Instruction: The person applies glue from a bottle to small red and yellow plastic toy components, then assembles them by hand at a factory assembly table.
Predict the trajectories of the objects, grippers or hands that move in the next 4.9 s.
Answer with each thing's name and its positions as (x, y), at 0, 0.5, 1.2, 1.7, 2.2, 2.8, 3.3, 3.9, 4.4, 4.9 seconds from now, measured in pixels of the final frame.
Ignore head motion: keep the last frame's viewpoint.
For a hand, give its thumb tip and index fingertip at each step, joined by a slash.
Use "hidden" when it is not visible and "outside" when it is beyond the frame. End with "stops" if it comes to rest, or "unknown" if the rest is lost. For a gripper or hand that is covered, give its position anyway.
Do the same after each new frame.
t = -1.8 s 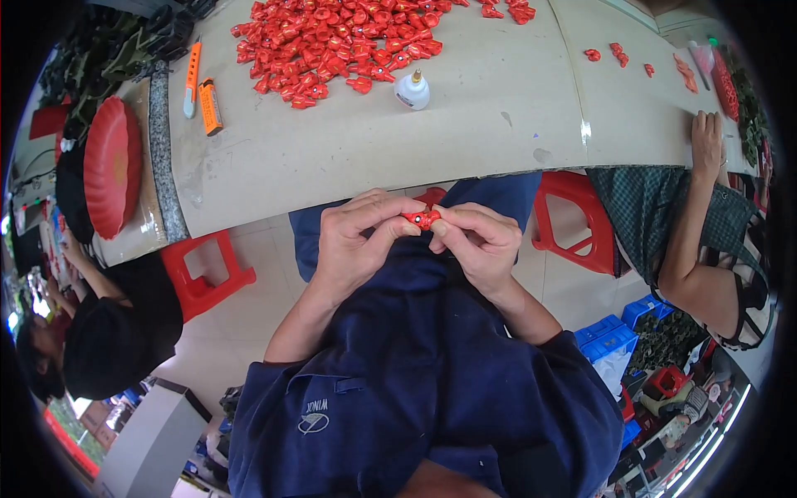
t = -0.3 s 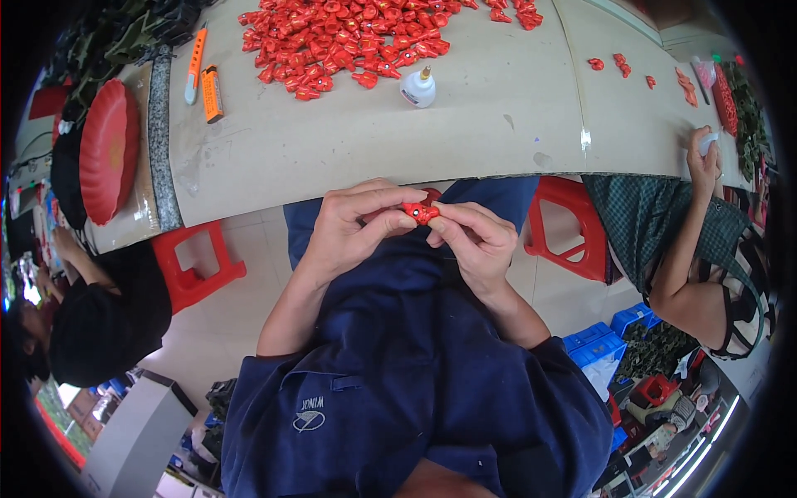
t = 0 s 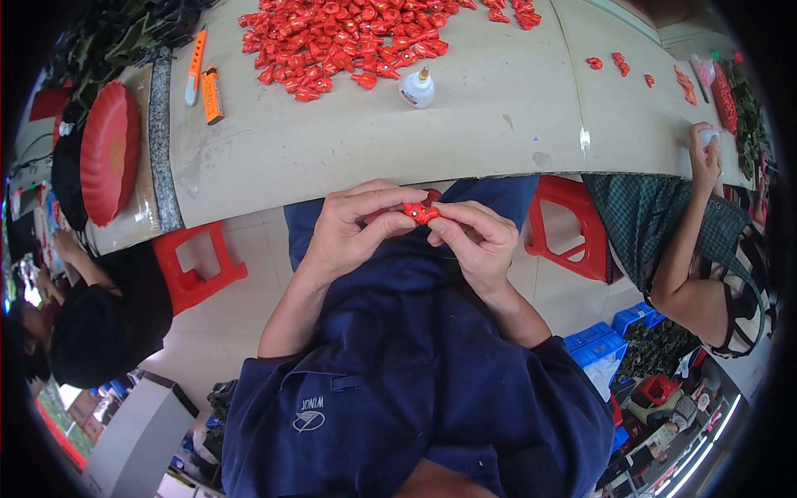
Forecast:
assembled red and yellow plastic toy: (420, 213) (418, 210) (422, 232) (418, 223) (417, 215) (413, 212) (413, 211) (415, 214) (418, 223) (417, 216)
left hand: (411, 221)/(420, 195) (407, 216)/(415, 184) (406, 229)/(415, 220) (407, 225)/(417, 217) (404, 213)/(412, 203) (403, 210)/(409, 199) unknown
right hand: (439, 221)/(436, 204) (438, 219)/(436, 203) (431, 235)/(433, 223) (429, 230)/(433, 217) (431, 222)/(429, 208) (427, 218)/(423, 205) (426, 216)/(421, 205) (430, 219)/(423, 210) (427, 230)/(433, 213) (428, 227)/(431, 210)

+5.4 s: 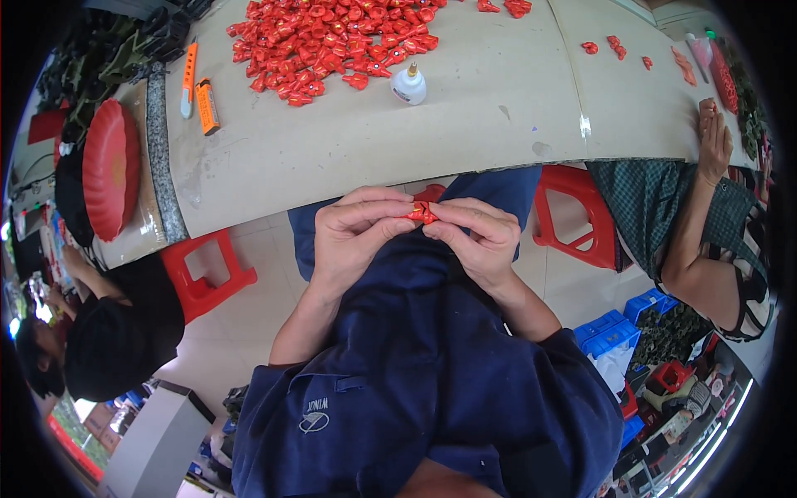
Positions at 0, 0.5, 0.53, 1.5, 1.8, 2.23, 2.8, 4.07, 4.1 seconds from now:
assembled red and yellow plastic toy: (421, 214) (420, 222) (420, 222) (421, 235) (418, 220) (418, 210) (414, 212) stops
left hand: (404, 223)/(409, 205) (404, 228)/(407, 216) (404, 228)/(407, 216) (408, 245)/(408, 238) (403, 231)/(406, 220) (401, 221)/(404, 203) (403, 224)/(404, 200) (402, 222)/(410, 210) (402, 222)/(410, 210)
right hand: (432, 225)/(433, 206) (422, 235)/(431, 216) (422, 235)/(430, 217) (421, 249)/(430, 235) (423, 234)/(428, 218) (428, 225)/(428, 193) (429, 223)/(425, 199) (431, 222)/(427, 215) (430, 223)/(426, 215)

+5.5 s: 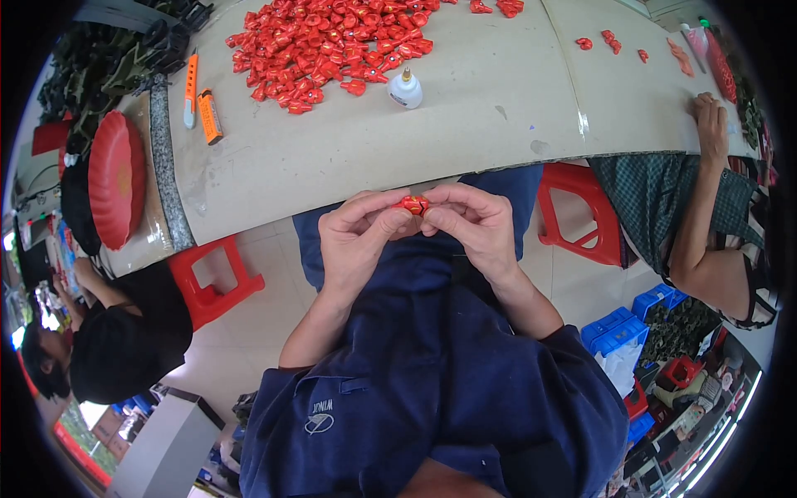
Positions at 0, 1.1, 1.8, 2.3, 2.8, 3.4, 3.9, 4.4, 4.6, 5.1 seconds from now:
assembled red and yellow plastic toy: (413, 205) (419, 211) (422, 203) (515, 85) stops
white glue bottle with yellow nozzle: (405, 90) (405, 90) (405, 90) (405, 90) (424, 94) (465, 173) (486, 203) (487, 209) (479, 210) (464, 211)
red plastic toy piece: hidden hidden hidden hidden hidden (374, 197) (374, 189) (389, 187) stops
left hand: (401, 214)/(402, 192) (407, 220)/(411, 196) (411, 213)/(413, 187) (352, 118)/(351, 101) (370, 88)/(369, 68) (373, 204)/(376, 186) (364, 195)/(373, 171) (371, 189)/(388, 169) stops
right hand: (436, 214)/(425, 194) (438, 219)/(432, 198) (445, 206)/(439, 188) (515, 105)/(525, 82) (414, 115)/(427, 76) (453, 187)/(458, 148) (462, 221)/(467, 178) (462, 226)/(471, 187) (457, 228)/(465, 187) (439, 226)/(451, 185)

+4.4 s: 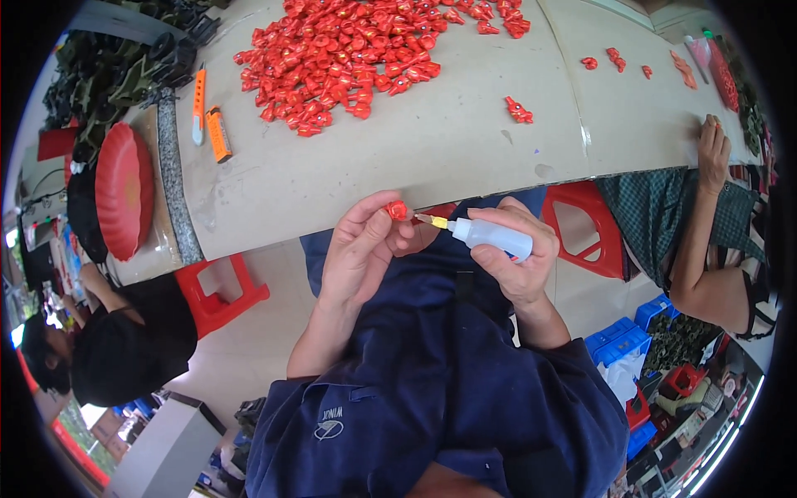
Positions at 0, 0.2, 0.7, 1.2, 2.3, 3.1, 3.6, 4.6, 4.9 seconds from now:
white glue bottle with yellow nozzle: (491, 237) (483, 238) (468, 238) (467, 237) (472, 237) (470, 240) (472, 245) (446, 143) (410, 119)
left hand: (379, 213)/(395, 192) (373, 211)/(395, 193) (377, 215)/(394, 195) (379, 217)/(397, 197) (379, 216)/(395, 197) (371, 216)/(382, 195) stops
right hand: (466, 252)/(476, 213) (461, 253)/(470, 214) (445, 252)/(457, 213) (444, 249)/(456, 212) (450, 247)/(464, 211) (448, 249)/(462, 216) (448, 254)/(461, 219) (434, 154)/(440, 122) (398, 133)/(408, 102)

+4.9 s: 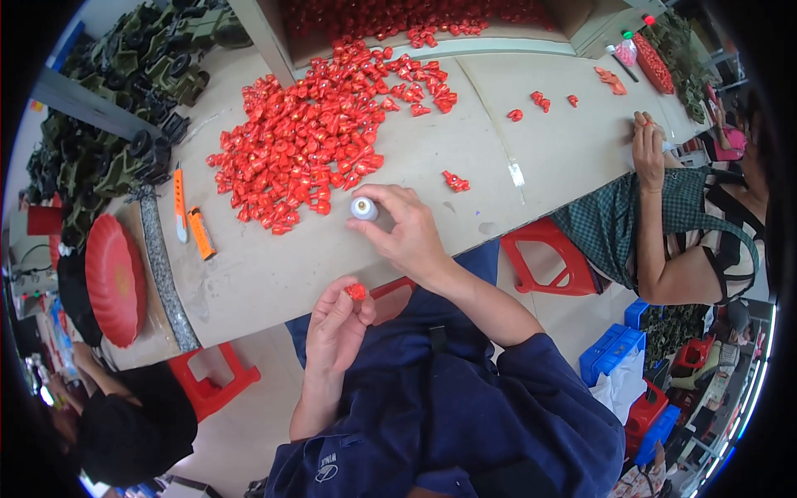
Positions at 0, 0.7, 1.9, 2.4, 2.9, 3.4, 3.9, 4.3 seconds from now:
white glue bottle with yellow nozzle: (365, 209) (344, 206) stops
red plastic toy piece: (356, 291) (357, 287) (375, 293) (375, 295) (382, 295) stops
red plastic toy piece: hidden hidden (408, 273) (396, 293) (392, 295) stops
left hand: (342, 295)/(354, 276) (340, 290)/(355, 273) (357, 296)/(373, 279) (359, 298)/(375, 281) (367, 299)/(380, 281) (370, 299)/(381, 281) (375, 304)/(379, 284) (377, 304)/(380, 288)
right hand: (357, 222)/(361, 193) (433, 70)/(435, 59) (415, 278)/(403, 262) (407, 290)/(397, 279) (404, 291)/(392, 280) (403, 291)/(392, 279) (400, 295)/(391, 282) (400, 300)/(391, 286)

